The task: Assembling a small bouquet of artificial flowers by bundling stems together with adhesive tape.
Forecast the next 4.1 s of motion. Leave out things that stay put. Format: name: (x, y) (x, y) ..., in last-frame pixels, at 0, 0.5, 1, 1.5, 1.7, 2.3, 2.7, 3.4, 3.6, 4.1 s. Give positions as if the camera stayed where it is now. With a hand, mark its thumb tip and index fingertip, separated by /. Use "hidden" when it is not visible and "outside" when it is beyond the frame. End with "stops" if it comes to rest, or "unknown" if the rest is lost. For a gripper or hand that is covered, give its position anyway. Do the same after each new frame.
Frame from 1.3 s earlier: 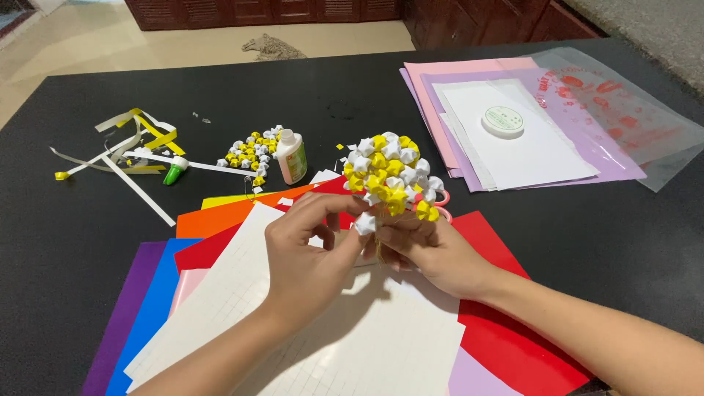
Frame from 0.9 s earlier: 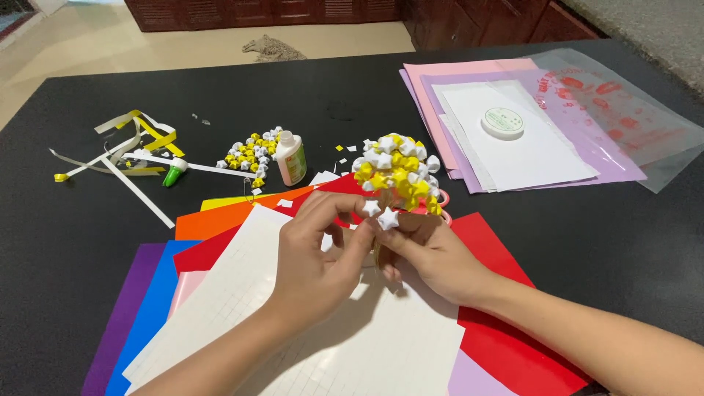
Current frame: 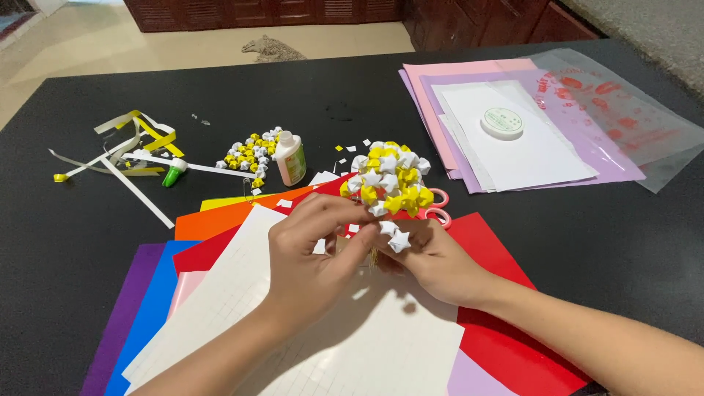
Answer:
bouquet of yellow and white paper star flowers: (388, 192) (387, 187) (393, 184) (399, 186) (399, 186) (392, 196) (399, 199) (405, 194) (408, 191) (413, 183)
left hand: (370, 225)/(373, 223) (367, 219)/(369, 220) (379, 224)/(379, 225) (331, 211)/(338, 209) (379, 259)/(380, 253) (364, 217)/(365, 205) (369, 225)/(367, 227) (357, 236)/(373, 213) (364, 243)/(381, 228) (383, 239)/(380, 226)
right hand: (374, 238)/(373, 255) (373, 231)/(356, 240) (381, 229)/(386, 256) (376, 230)/(366, 253) (381, 227)/(375, 240) (372, 234)/(386, 241) (375, 232)/(385, 246) (381, 228)/(382, 245) (386, 224)/(383, 241) (389, 223)/(373, 236)

